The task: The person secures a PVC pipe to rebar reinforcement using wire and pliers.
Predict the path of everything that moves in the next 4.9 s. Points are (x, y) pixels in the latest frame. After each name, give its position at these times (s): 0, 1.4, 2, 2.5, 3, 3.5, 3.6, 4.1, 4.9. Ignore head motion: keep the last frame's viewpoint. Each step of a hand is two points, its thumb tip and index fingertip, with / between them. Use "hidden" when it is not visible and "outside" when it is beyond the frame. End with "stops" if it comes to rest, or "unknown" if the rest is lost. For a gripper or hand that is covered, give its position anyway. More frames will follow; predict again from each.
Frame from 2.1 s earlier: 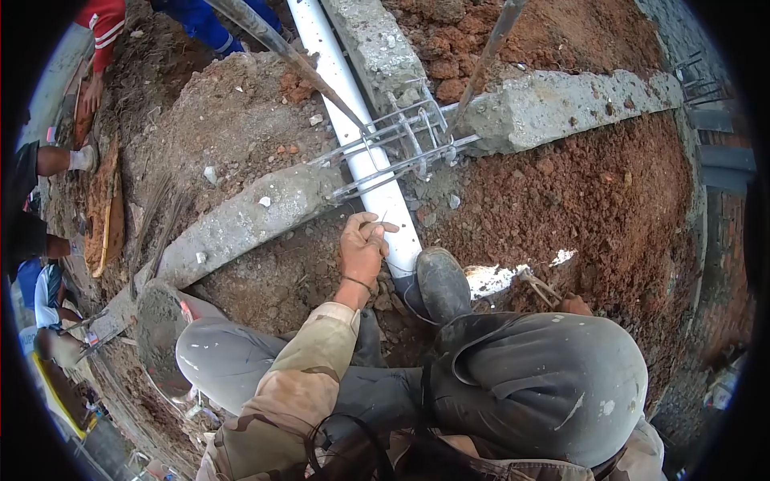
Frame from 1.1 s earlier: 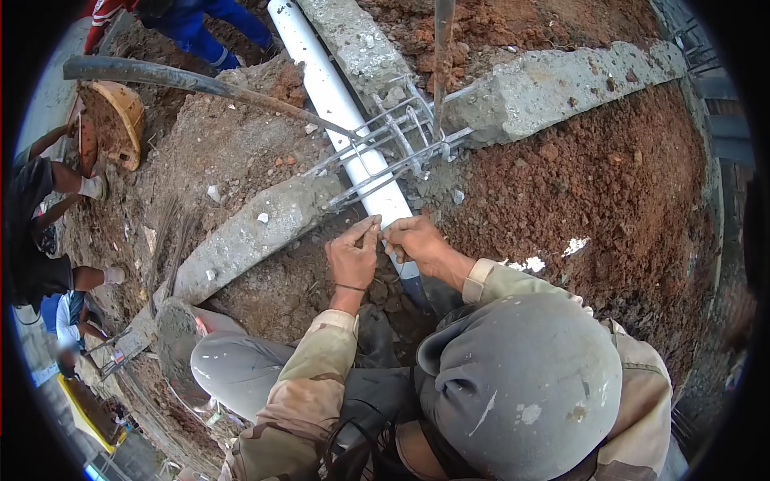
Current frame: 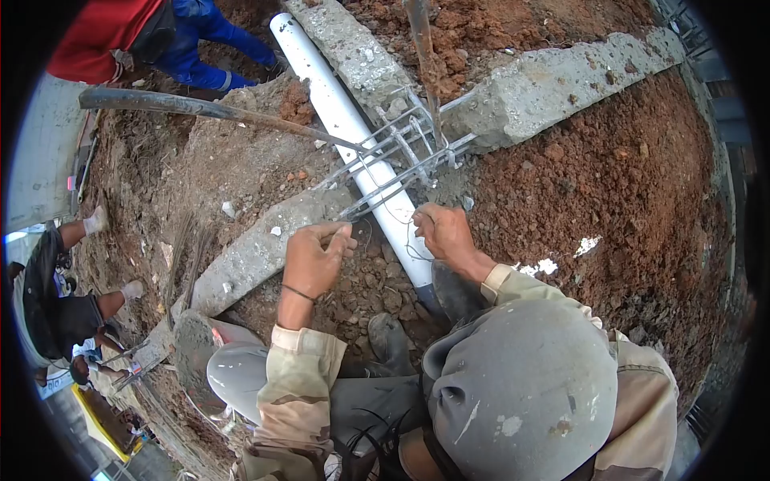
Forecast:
thin tie wire: (407, 234) (405, 230) (397, 207) (394, 191) (390, 175) (387, 175) (386, 171) (383, 175) (375, 178)
left hand: (348, 228)/(348, 230) (391, 183)/(391, 185) (384, 178)/(390, 182) (366, 252)/(372, 245) (372, 141)/(364, 135) (378, 137)/(375, 131) (376, 144)/(373, 137) (375, 149)/(376, 145) (377, 161)/(380, 155)
right hand: (418, 215)/(420, 219) (419, 206)/(416, 207) (412, 194)/(409, 193) (403, 198)/(404, 198) (404, 189)/(403, 187) (397, 191)/(401, 191) (397, 189)/(401, 188) (393, 189)/(397, 191) (388, 195)/(392, 193)

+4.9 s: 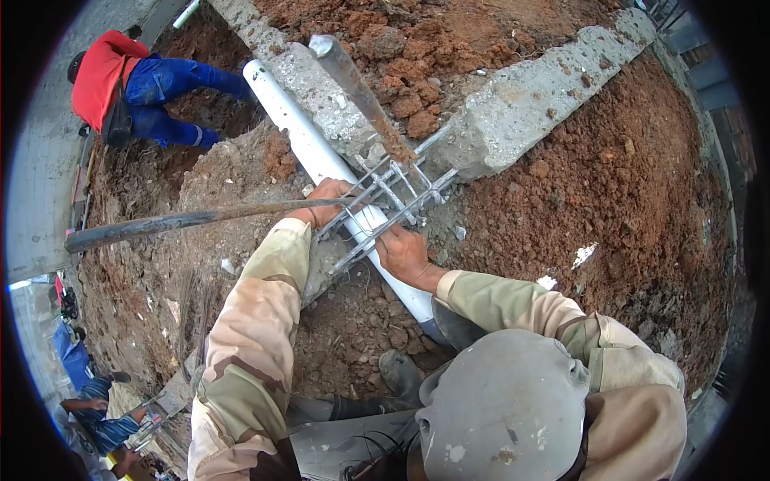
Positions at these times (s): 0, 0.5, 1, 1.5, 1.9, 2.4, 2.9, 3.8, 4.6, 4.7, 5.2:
thin tie wire: (365, 225) (365, 227) (365, 229) (364, 235) (365, 233) (370, 226) (367, 229) (379, 222) (386, 224) (386, 223) (379, 227)
metal pliers with blue grip: hidden hidden hidden hidden hidden hidden (561, 321) (452, 274) (412, 244) stops
right hand: (379, 240)/(383, 238) (386, 229)/(386, 220) (383, 235)/(383, 229) (380, 233)/(366, 213) (376, 231)/(370, 222) (528, 297)/(528, 290) (557, 345)/(574, 330) (467, 301)/(474, 299) (429, 273)/(410, 231) (429, 276)/(413, 235) (430, 281)/(415, 234)

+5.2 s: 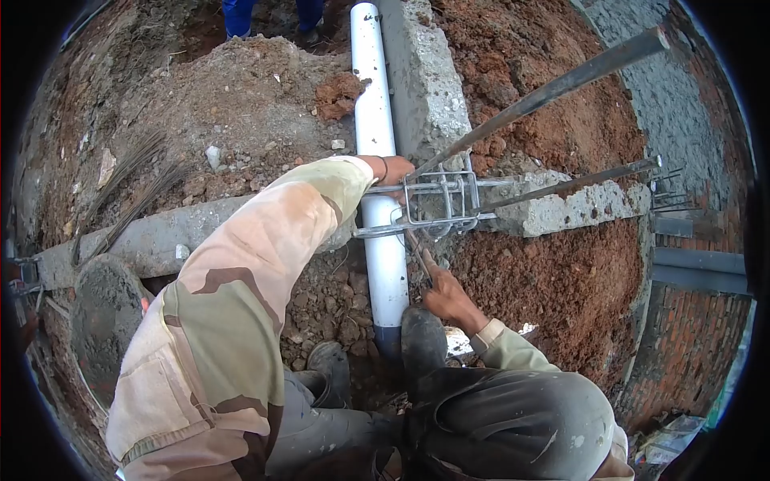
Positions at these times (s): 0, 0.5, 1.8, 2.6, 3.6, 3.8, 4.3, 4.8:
thin tie wire: (399, 221) (403, 222) (407, 226) (411, 220) (421, 233) (420, 235) (409, 233) (421, 235)
metal pliers with blue grip: (420, 255) (426, 246) (423, 259) (423, 255) (435, 265) (429, 264) (427, 250) (431, 281)
left hand: (397, 199)/(402, 197) (397, 195)/(404, 191) (389, 186)/(396, 179) (378, 174)/(389, 167) (433, 234)/(425, 246) (433, 236)/(420, 243) (406, 225)/(401, 237) (427, 231)/(428, 241)
right hand: (428, 292)/(431, 245) (430, 275)/(427, 235) (422, 253)/(417, 263) (433, 257)/(420, 268) (431, 271)/(427, 282) (433, 266)/(433, 273) (432, 260)/(428, 277) (432, 268)/(422, 280)

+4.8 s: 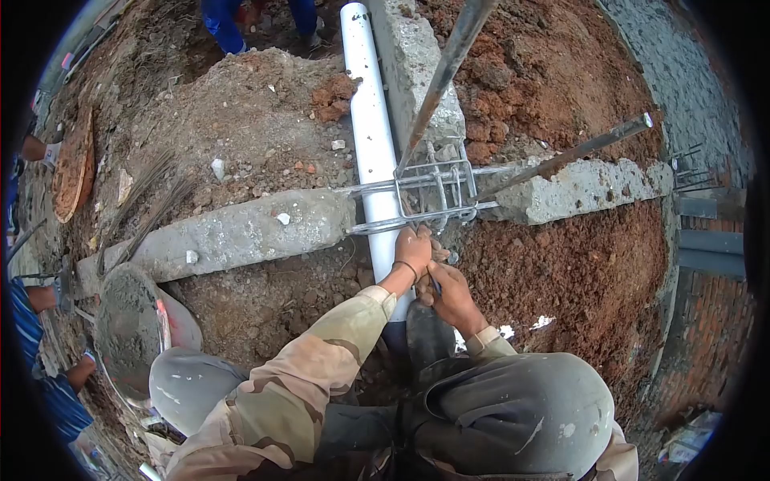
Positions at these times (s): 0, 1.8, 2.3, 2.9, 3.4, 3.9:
metal pliers with blue grip: (432, 274) (435, 256) (431, 258) (429, 259) (428, 261) (423, 240)
left hand: (428, 224)/(430, 235) (429, 222)/(428, 240) (424, 218)/(430, 228) (431, 216)/(433, 229) (431, 216)/(432, 229) (422, 240)/(410, 234)
right hand: (431, 261)/(422, 274) (428, 275)/(438, 253) (414, 273)/(419, 270) (423, 271)/(433, 252) (417, 274)/(442, 253) (414, 267)/(419, 263)

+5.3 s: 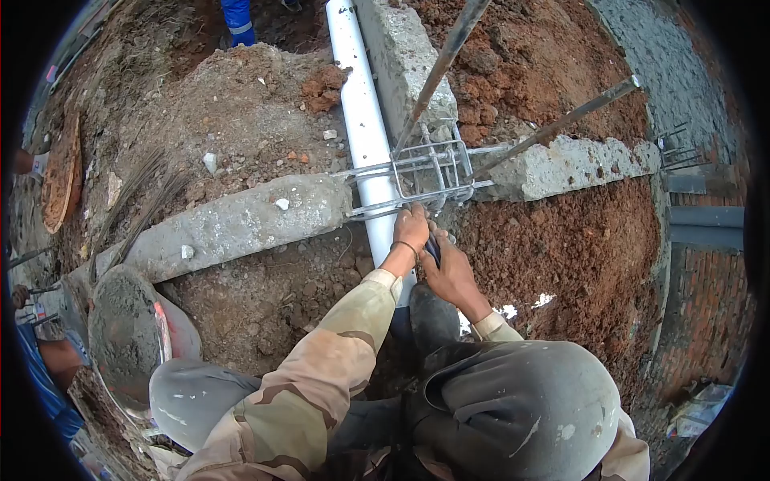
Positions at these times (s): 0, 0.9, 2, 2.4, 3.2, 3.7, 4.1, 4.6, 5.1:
thin tie wire: (416, 207) (443, 246) (385, 250) (360, 251) hidden hidden (332, 252) hidden hidden
metal pliers with blue grip: (431, 247) (496, 263) (439, 315) (400, 300) (418, 290) (380, 302) (343, 306) (533, 317) (574, 376)
left hand: (418, 200)/(422, 213) (458, 261)/(445, 248) (403, 301)/(392, 299) (340, 295)/(333, 272) (398, 270)/(396, 247) (374, 241)/(368, 240) (399, 244)/(400, 243) (488, 268)/(480, 262) (464, 221)/(460, 215)
right hand: (426, 249)/(436, 234) (463, 304)/(455, 302) (458, 307)/(420, 281) (432, 310)/(392, 272) (456, 319)/(426, 253) (441, 319)/(408, 291) (443, 344)/(420, 323) (484, 360)/(479, 356) (522, 379)/(522, 371)

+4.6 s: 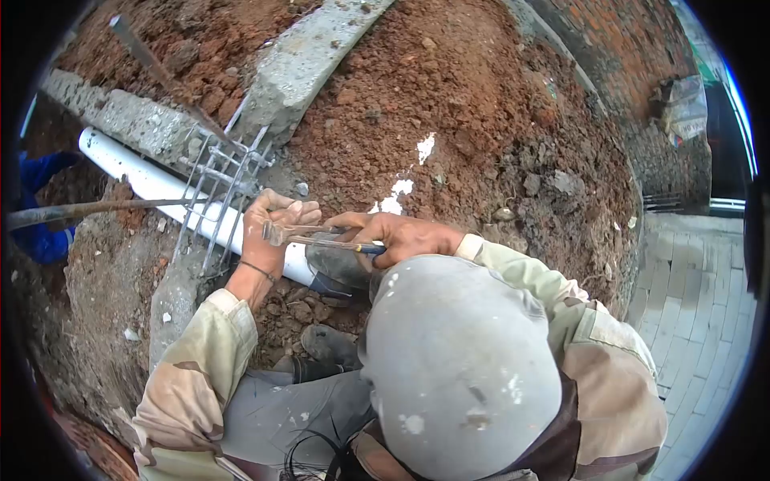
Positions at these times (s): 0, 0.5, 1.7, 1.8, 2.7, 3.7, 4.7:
thin tie wire: hidden hidden hidden hidden (164, 346) (189, 315) hidden
metal pliers with blue grip: (315, 237) (466, 220) (387, 249) (387, 249) hidden hidden hidden
straight steel rebar rod: hidden (453, 277) (533, 129) (486, 89) (256, 143) (172, 124) (206, 126)
left hand: (302, 203)/(294, 205) (247, 197)/(240, 197) (283, 256)/(293, 260) (250, 279)/(260, 282) (141, 310)/(154, 316) (140, 275)/(147, 271) (145, 263)/(150, 260)
right hand: (380, 273)/(370, 274) (467, 232)/(462, 223) (569, 122)/(563, 116) (533, 89)/(532, 84) (202, 210)/(200, 210) (174, 205)/(172, 204) (189, 201)/(188, 199)

